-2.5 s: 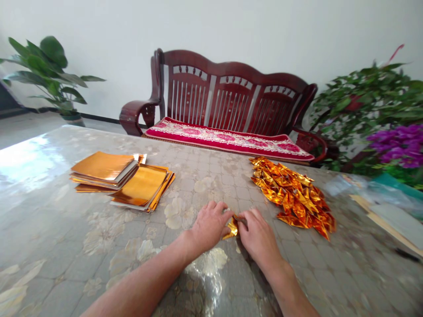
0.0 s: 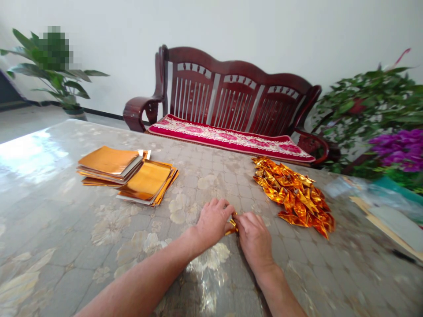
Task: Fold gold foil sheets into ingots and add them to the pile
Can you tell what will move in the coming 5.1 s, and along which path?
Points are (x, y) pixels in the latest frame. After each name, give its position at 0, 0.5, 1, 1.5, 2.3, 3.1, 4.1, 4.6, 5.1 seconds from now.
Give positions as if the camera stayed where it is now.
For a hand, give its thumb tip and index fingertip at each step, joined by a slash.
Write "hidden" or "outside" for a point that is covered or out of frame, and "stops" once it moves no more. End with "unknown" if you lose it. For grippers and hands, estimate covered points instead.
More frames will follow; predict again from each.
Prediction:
folded gold foil sheet: (233, 225) (233, 220) (234, 219) (235, 221) (235, 221) (235, 220) (234, 220) (233, 221) (234, 215)
left hand: (231, 225)/(234, 214) (233, 226)/(231, 222) (232, 228)/(232, 225) (231, 227)/(233, 222) (231, 227)/(233, 222) (230, 227)/(231, 225) (232, 226)/(230, 226) (233, 227)/(231, 224) (229, 218)/(224, 211)
right hand: (238, 219)/(234, 220) (238, 219)/(235, 219) (239, 219)/(235, 218) (240, 219)/(230, 211) (241, 217)/(234, 209) (243, 215)/(235, 208) (239, 219)/(239, 211) (240, 221)/(238, 218) (237, 215)/(235, 216)

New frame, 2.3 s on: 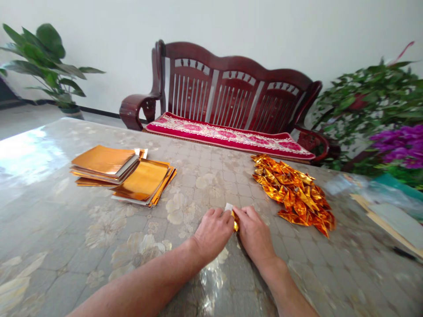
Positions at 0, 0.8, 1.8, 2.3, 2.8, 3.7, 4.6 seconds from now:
left hand: (229, 227)/(232, 221) (229, 227)/(230, 224) (231, 226)/(229, 226) (232, 227)/(230, 223) (228, 218)/(223, 210) (234, 212)/(228, 213) (231, 208)/(225, 206)
right hand: (240, 217)/(232, 208) (242, 214)/(234, 207) (238, 219)/(238, 210) (238, 221)/(237, 217) (235, 215)/(233, 215) (240, 212)/(234, 216) (245, 214)/(238, 207)

